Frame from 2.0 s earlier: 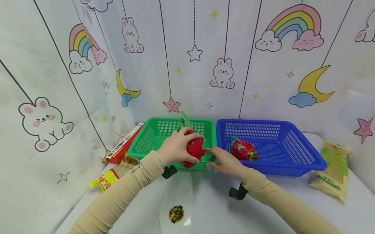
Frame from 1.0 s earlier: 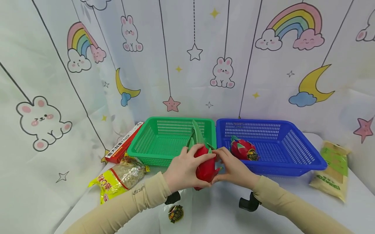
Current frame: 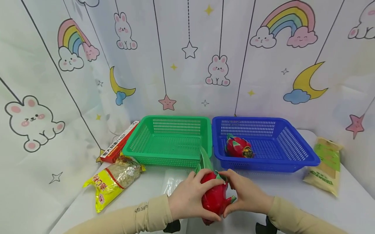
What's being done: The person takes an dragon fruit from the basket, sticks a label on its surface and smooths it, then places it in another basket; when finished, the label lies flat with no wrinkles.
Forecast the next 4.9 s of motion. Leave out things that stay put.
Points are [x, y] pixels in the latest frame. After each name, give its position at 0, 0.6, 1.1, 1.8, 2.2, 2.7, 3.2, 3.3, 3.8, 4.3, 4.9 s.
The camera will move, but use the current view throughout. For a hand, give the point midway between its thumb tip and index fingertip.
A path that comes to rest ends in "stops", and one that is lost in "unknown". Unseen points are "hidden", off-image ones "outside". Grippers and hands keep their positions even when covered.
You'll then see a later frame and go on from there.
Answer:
large red dragon fruit: [213, 196] [225, 206] [226, 201] [220, 189] [220, 185] [218, 185] [221, 192] stops
white glossy backing sheet: [174, 185] [174, 185] [174, 185] [174, 185] [174, 185] [174, 185] [174, 185] [174, 185] [177, 188] [176, 186] [185, 171]
round black and gold label: [172, 211] [172, 211] [172, 211] [172, 211] [172, 211] [172, 211] [172, 211] [172, 211] [169, 211] [167, 200] [174, 186]
left hand: [224, 201] [233, 214] [232, 207] [228, 196] [228, 193] [209, 181] [165, 192] [164, 195] [171, 194] [174, 186] [182, 174]
right hand: [221, 194] [229, 207] [231, 203] [228, 194] [227, 195] [227, 192] [226, 192] [225, 192] [226, 192] [227, 193] [223, 186]

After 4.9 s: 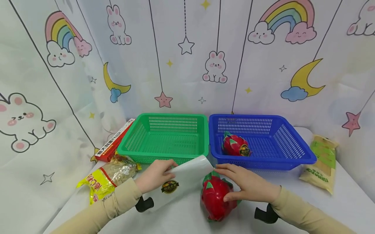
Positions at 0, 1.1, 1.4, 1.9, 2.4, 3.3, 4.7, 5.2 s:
white glossy backing sheet: [176, 182] [201, 179] [205, 177] [207, 176] [200, 164] [173, 191] [174, 180] [172, 178]
round black and gold label: [170, 187] [201, 183] [205, 182] [207, 185] [205, 181] [208, 182] [207, 181] [211, 178]
left hand: [178, 173] [203, 159] [208, 158] [209, 157] [197, 150] [177, 179] [167, 181] [168, 177]
right hand: [220, 185] [209, 175] [207, 177] [208, 180] [210, 184] [212, 184] [211, 182] [218, 180]

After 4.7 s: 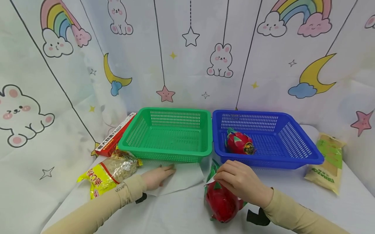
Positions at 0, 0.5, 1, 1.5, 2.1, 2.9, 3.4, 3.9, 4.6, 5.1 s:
large red dragon fruit: [223, 200] [223, 200] [223, 200] [223, 198] [217, 194] stops
white glossy backing sheet: [176, 178] [174, 176] [172, 177] [166, 178] stops
round black and gold label: [211, 181] [216, 178] [225, 175] [230, 183] [224, 198] [219, 195] stops
left hand: [169, 177] [170, 173] [178, 177] [221, 197] [211, 195] [212, 197] [215, 193] [214, 193] [213, 191] [211, 189]
right hand: [215, 182] [222, 180] [232, 177] [238, 181] [226, 192] [221, 189] [220, 186] [217, 195] [220, 183] [223, 183]

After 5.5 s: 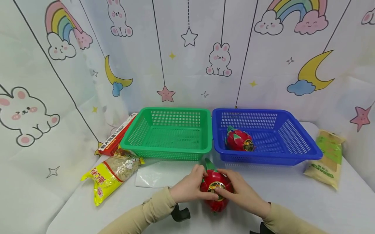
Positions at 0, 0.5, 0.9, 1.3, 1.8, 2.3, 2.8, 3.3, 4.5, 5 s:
large red dragon fruit: [216, 190] [214, 190] [214, 190] [214, 190] [214, 190] [215, 190] [219, 190] [227, 192] [242, 186] [249, 178]
left hand: [214, 188] [214, 191] [209, 183] [207, 180] [208, 184] [210, 189] [214, 189] [222, 190] [196, 175] [204, 177]
right hand: [217, 180] [218, 177] [216, 179] [215, 185] [218, 182] [218, 177] [225, 179] [221, 184] [241, 187] [246, 178]

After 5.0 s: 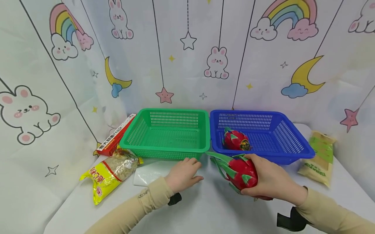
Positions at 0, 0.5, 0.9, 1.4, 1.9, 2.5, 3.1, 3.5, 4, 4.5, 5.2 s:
large red dragon fruit: [246, 175] [249, 167] [251, 163] [253, 160] [257, 158] [259, 155] [259, 150] [259, 146] [260, 140] [262, 137] [263, 133]
left hand: [202, 175] [213, 170] [218, 166] [222, 160] [224, 156] [224, 153] stops
right hand: [243, 175] [247, 167] [249, 163] [251, 159] [255, 158] [257, 155] [258, 150] [258, 146] [259, 140] [261, 136] [262, 133]

